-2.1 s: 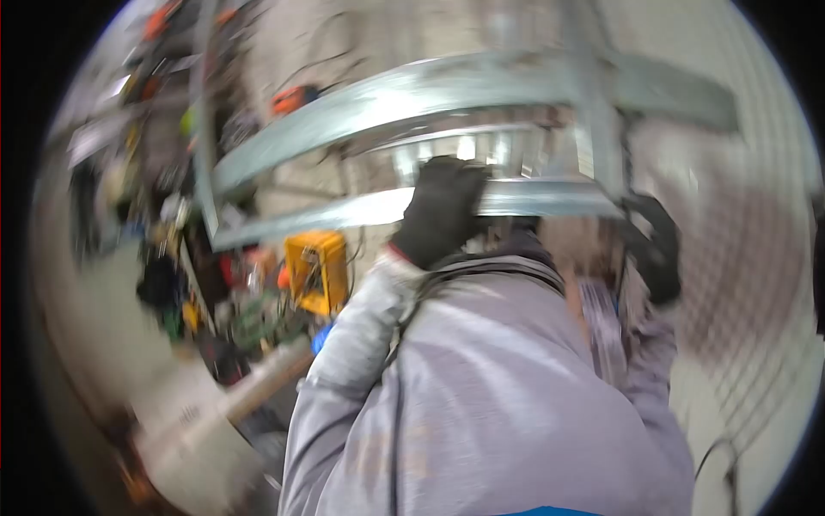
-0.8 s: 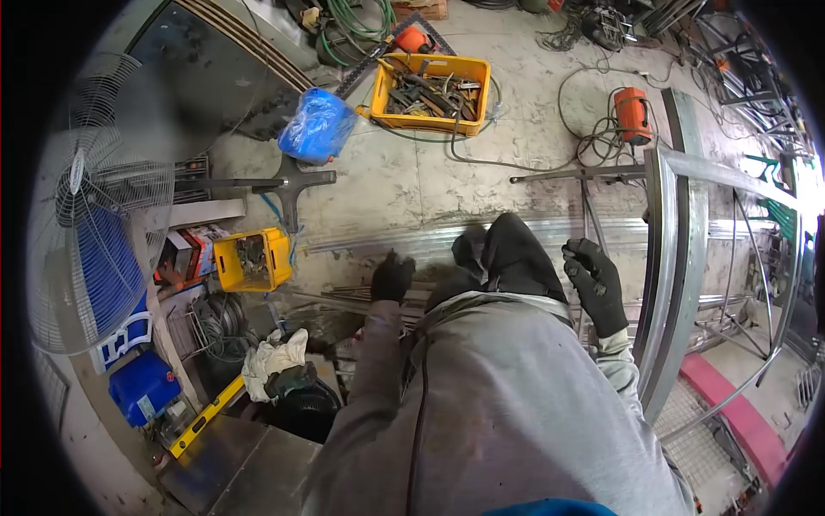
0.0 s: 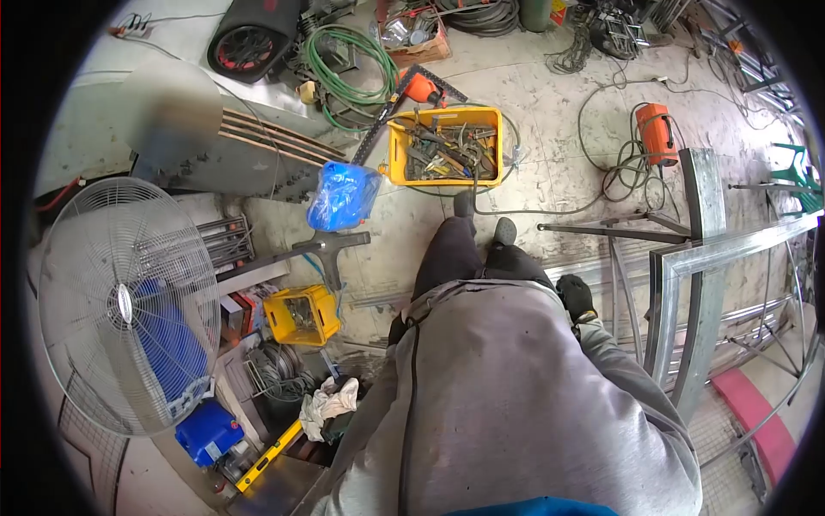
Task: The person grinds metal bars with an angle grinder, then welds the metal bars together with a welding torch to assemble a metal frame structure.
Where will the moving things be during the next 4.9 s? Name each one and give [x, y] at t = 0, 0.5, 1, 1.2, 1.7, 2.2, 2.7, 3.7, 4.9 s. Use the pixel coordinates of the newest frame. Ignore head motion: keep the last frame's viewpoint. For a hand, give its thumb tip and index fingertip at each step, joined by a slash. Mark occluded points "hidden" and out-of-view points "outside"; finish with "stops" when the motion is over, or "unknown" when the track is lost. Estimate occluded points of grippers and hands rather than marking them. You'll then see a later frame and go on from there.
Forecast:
welding electrode holder: hidden hidden hidden hidden hidden hidden [452, 124] [449, 114] [552, 140]
orange-handled ground clamp with cable: [383, 169] [383, 169] [383, 169] [383, 169] [383, 169] [383, 169] [391, 175] [375, 164] [412, 30]
left hand: [424, 301]/[425, 297] [411, 283]/[412, 281] [411, 259]/[412, 259] [406, 246]/[408, 247] [375, 210]/[373, 215] [392, 200]/[392, 197] [412, 179]/[410, 175] [414, 176]/[408, 175] outside
right hand: [558, 282]/[556, 282] [546, 304]/[549, 300] [549, 313]/[553, 308] [548, 311]/[552, 306] [533, 255]/[537, 249] [477, 176]/[481, 169] [454, 119]/[456, 107] [454, 117]/[454, 111] [551, 159]/[543, 160]

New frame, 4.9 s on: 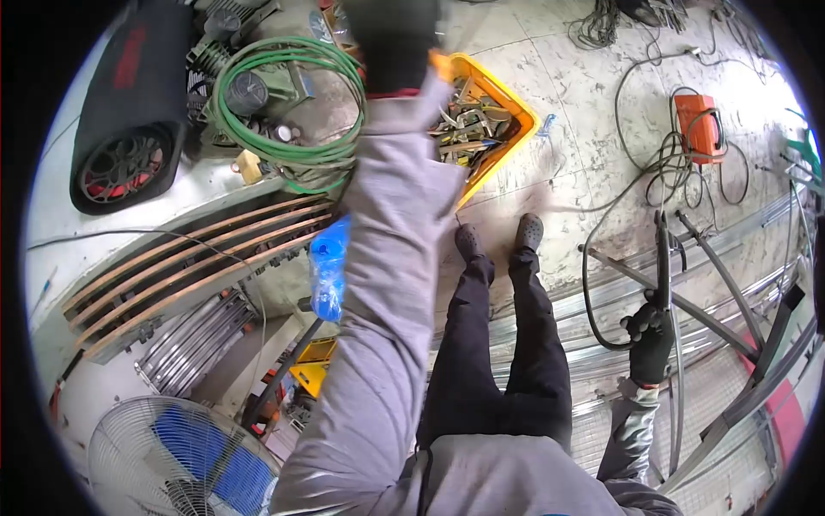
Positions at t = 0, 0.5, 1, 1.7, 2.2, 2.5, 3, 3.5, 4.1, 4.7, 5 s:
welding electrode holder: [663, 264] [617, 285] [552, 349] [706, 433] [732, 391] [743, 374] [747, 382] [740, 358] [726, 386] [715, 380] [703, 366]
galvanized steel tube frame: [724, 422] [724, 422] [724, 422] [724, 422] [729, 414] [729, 410] [725, 405] [726, 411] [727, 408] [719, 399] [715, 403]
left hand: outside [443, 223]/[443, 212] [557, 314]/[574, 316] [696, 439]/[704, 410] [720, 416]/[713, 397] [718, 408]/[720, 390] [719, 417]/[723, 403] [711, 387]/[714, 376] [704, 409]/[701, 397] [713, 389]/[705, 383] [688, 393]/[688, 379]
right hand: [663, 307]/[646, 290] [613, 345]/[606, 322] [556, 458]/[584, 431] [695, 487]/[710, 483] [747, 432]/[762, 424] [734, 439]/[750, 424] [729, 433]/[745, 423] [730, 434]/[748, 424] [718, 432]/[747, 422] stops

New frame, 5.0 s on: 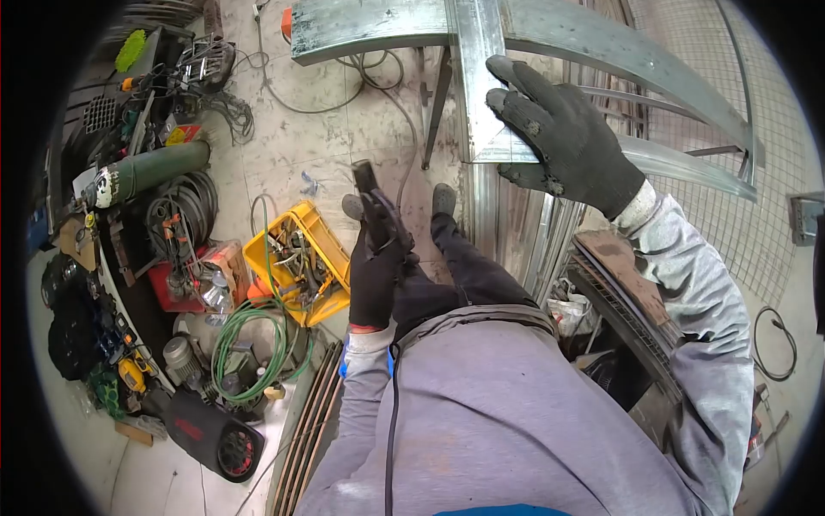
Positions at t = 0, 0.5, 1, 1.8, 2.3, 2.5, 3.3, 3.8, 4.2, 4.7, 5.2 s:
welding electrode holder: [376, 206] [388, 127] [422, 103] [419, 102] [413, 102] [408, 105] [412, 101] [413, 107] [428, 109] [411, 112] [400, 164]
galvanized steel tube frame: [486, 142] [485, 143] [481, 134] [472, 131] [467, 133] [463, 135] [463, 135] [465, 137] [481, 132] [483, 121] [481, 128]
left hand: [400, 236]/[398, 221] [429, 164]/[423, 147] [468, 143]/[461, 135] [467, 149]/[450, 139] [456, 143]/[442, 137] [451, 146]/[437, 139] [455, 140]/[444, 137] [455, 148]/[444, 140] [467, 155]/[451, 134] [463, 156]/[440, 138] [476, 186]/[448, 166]
right hand: [500, 166]/[492, 96] [503, 173]/[495, 97] [513, 170]/[498, 98] [549, 162]/[556, 116] [545, 167]/[554, 120] [545, 165]/[552, 115] [544, 166]/[549, 117] [542, 166]/[549, 119] [564, 140]/[558, 68] [494, 52]/[443, 54] [503, 55]/[442, 61]

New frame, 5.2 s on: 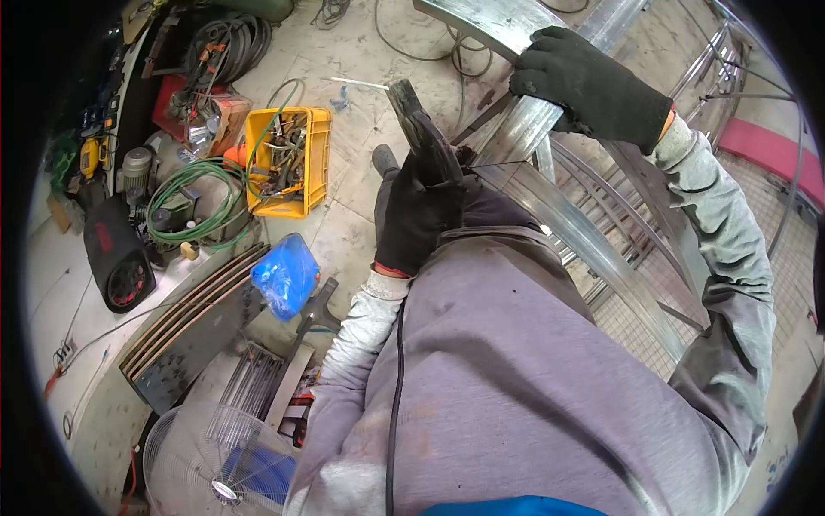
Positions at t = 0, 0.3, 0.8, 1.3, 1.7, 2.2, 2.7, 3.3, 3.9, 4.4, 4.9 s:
welding electrode holder: [423, 132] [436, 127] [434, 124] [433, 125] [420, 130] [434, 117] [436, 117] [424, 129] [437, 124] [417, 122] [424, 124]
left hand: [465, 189]/[457, 160] [484, 178]/[465, 149] [479, 178]/[460, 151] [480, 170]/[465, 150] [471, 168]/[462, 153] [482, 165]/[465, 140] [480, 164]/[467, 144] [452, 174]/[456, 161] [460, 161]/[464, 153] [434, 156]/[448, 151] [442, 159]/[448, 155]
right hand: [564, 113]/[515, 82] [560, 111]/[516, 82] [559, 113]/[516, 82] [559, 113]/[518, 87] [554, 107]/[520, 83] [551, 110]/[516, 81] [539, 203]/[547, 137] [539, 202]/[543, 133] [532, 208]/[542, 132] [533, 209]/[540, 133] [528, 214]/[541, 136]

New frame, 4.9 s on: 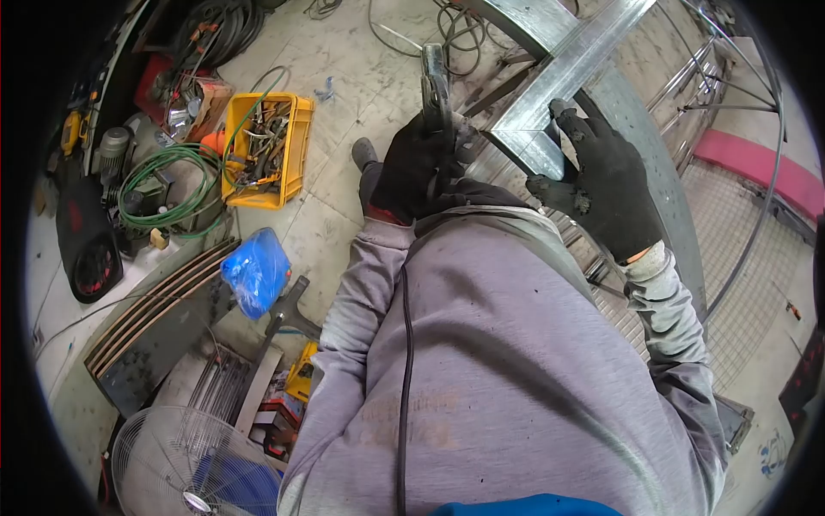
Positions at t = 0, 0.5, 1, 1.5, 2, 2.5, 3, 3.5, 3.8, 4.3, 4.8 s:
welding electrode holder: [437, 93] [425, 86] [415, 104] [447, 75] [465, 87] [470, 89] [476, 91] [459, 88] [465, 87] [449, 101] [442, 140]
galvanized steel tube frame: [518, 126] [518, 129] [519, 130] [521, 133] [530, 131] [525, 131] [524, 128] [511, 122] [519, 119] [519, 124] [518, 144]
left hand: [453, 128]/[458, 126] [447, 125]/[454, 125] [441, 139]/[443, 140] [473, 124]/[472, 112] [479, 133]/[477, 123] [488, 139]/[484, 120] [498, 137]/[490, 115] [490, 138]/[482, 131] [485, 133]/[480, 125] [482, 137]/[473, 129] [481, 151]/[472, 136]
right hand: [542, 184]/[559, 108] [526, 169]/[551, 103] [527, 169]/[551, 114] [532, 172]/[557, 108] [548, 156]/[553, 111] [524, 183]/[557, 110] [521, 163]/[554, 107] [632, 61]/[658, 46] outside/[676, 3] outside outside

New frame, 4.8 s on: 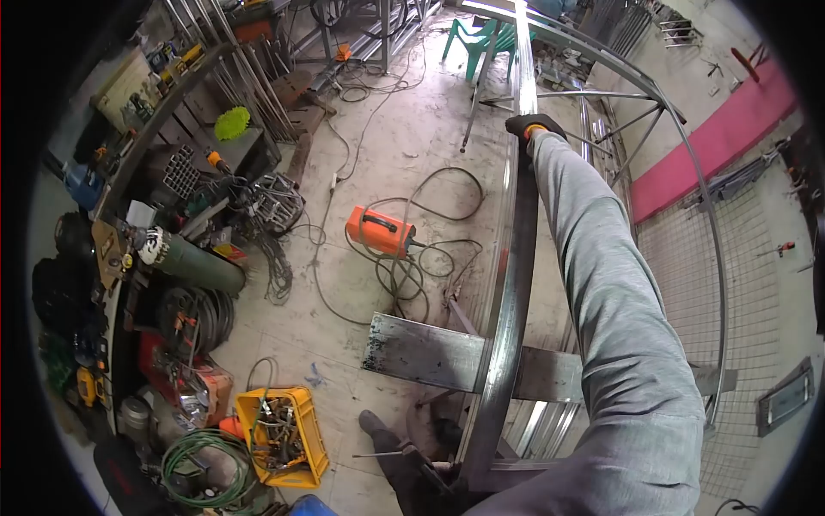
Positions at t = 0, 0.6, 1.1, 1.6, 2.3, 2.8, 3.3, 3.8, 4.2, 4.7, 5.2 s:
welding electrode holder: [428, 470] [435, 471] [429, 470] [428, 472] [420, 455] [415, 455] [424, 452] [427, 448] [430, 451] [404, 456] [432, 451]
left hand: [458, 465]/[448, 454] [451, 458]/[445, 445] [443, 451]/[440, 435] [457, 485]/[453, 481] [461, 477]/[448, 463] [458, 473]/[445, 461] [455, 475]/[445, 461] [455, 474]/[450, 463] [452, 476]/[451, 463] [430, 483]/[430, 466] [460, 482]/[453, 465]
right hand: [503, 126]/[519, 134] [509, 122]/[525, 129] [507, 120]/[524, 125] [509, 299]/[498, 257] [493, 416]/[461, 424] [494, 423]/[461, 431] [503, 482]/[483, 463] [499, 489]/[489, 469] [496, 491]/[485, 471] stops

